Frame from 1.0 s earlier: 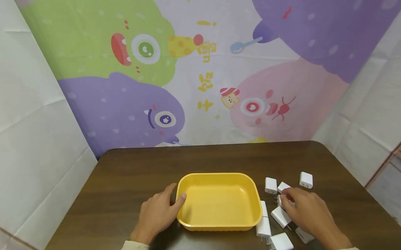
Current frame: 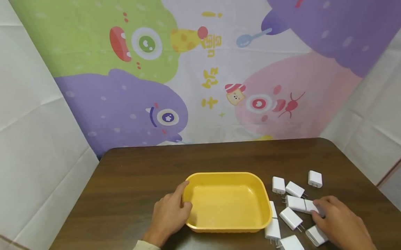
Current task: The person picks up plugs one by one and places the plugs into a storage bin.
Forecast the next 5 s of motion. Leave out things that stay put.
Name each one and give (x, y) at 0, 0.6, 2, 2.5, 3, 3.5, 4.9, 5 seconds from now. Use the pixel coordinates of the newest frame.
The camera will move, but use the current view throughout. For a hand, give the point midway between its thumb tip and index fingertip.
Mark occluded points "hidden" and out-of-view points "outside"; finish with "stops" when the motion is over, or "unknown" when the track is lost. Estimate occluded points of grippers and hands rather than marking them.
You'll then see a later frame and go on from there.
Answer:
white USB charger plug: (313, 206) (313, 206) (315, 201) (311, 193) (298, 184) (276, 180) (216, 205) (216, 205)
right hand: (305, 204) (305, 204) (307, 197) (298, 187) (289, 182) (269, 177) (210, 200) (209, 201)

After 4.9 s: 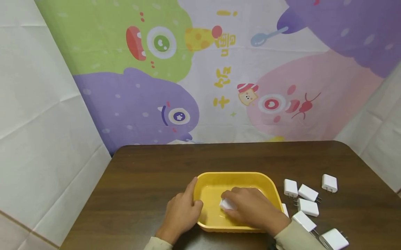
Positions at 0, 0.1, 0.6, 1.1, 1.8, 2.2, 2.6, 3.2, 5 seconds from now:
right hand: (220, 200) (219, 200) (219, 199) (225, 195) (248, 187) (290, 199) (295, 216) (301, 220) unknown

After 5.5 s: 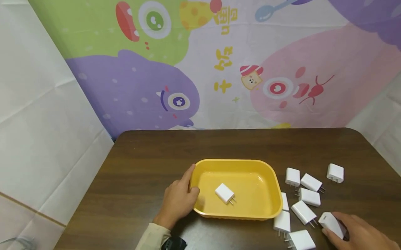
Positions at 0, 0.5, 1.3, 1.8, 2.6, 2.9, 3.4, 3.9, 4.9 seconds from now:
white USB charger plug: (331, 226) (318, 209) (302, 192) (289, 186) (265, 186) (256, 187) (244, 189) (228, 191) (220, 191)
right hand: (322, 222) (307, 205) (294, 187) (280, 180) (257, 181) (249, 182) (236, 184) (222, 189) (216, 191)

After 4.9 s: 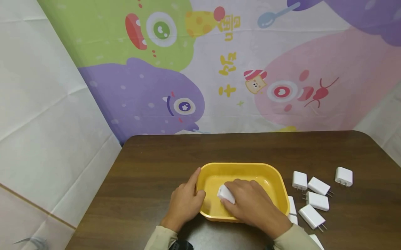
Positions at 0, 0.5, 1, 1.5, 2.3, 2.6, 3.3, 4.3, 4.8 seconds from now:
white USB charger plug: (226, 194) (216, 204) (214, 207) stops
right hand: (222, 194) (220, 189) (225, 187) (238, 187) (275, 185) (286, 188) (297, 197) (311, 200) (311, 199)

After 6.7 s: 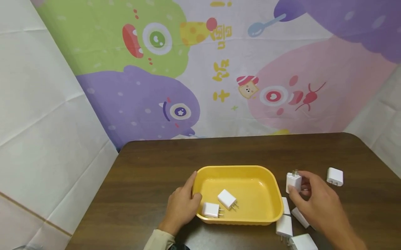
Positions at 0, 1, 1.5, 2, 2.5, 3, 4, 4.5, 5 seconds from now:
white USB charger plug: (294, 183) (254, 178) (248, 178) (237, 179) (231, 182) (231, 184) stops
right hand: (287, 178) (249, 176) (243, 176) (234, 175) (230, 177) (230, 177) (258, 169) (282, 173) (304, 175)

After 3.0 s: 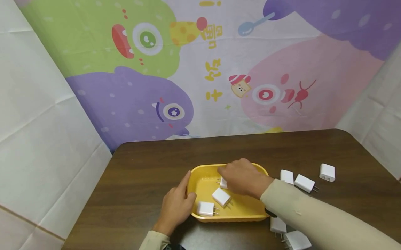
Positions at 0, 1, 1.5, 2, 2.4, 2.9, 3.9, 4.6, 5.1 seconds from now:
right hand: (224, 176) (252, 168) (276, 171) (297, 172) (310, 169) (316, 173) (312, 170) stops

